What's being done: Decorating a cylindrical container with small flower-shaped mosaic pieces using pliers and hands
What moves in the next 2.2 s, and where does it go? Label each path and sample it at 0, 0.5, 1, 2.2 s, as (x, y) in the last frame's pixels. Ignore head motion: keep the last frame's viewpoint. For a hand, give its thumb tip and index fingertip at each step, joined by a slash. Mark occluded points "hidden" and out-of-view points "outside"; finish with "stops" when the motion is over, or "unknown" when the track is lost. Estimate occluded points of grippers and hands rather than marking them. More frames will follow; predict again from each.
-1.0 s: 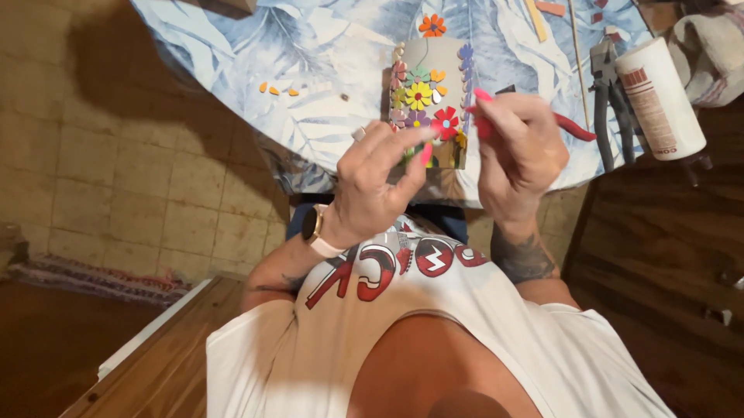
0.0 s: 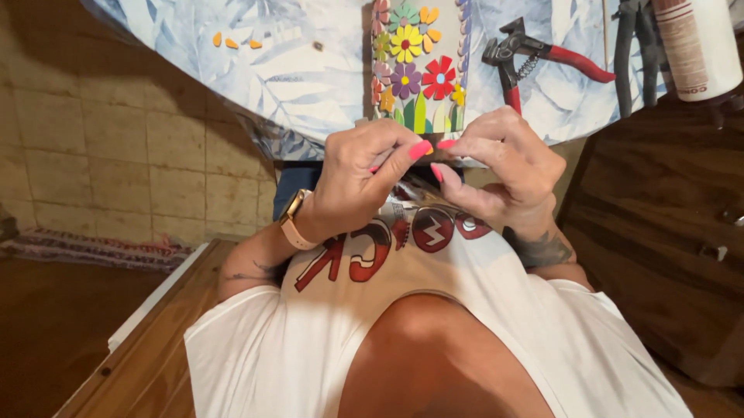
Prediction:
small orange petal mosaic piece: (429, 150) (432, 139) (447, 38) (437, 36)
left hand: (420, 140)/(425, 155) (420, 133)/(427, 140) (339, 48)/(377, 66) (332, 40)/(369, 58)
right hand: (433, 164)/(447, 149) (434, 145)/(445, 142) (451, 36)/(461, 29) (441, 37)/(450, 32)

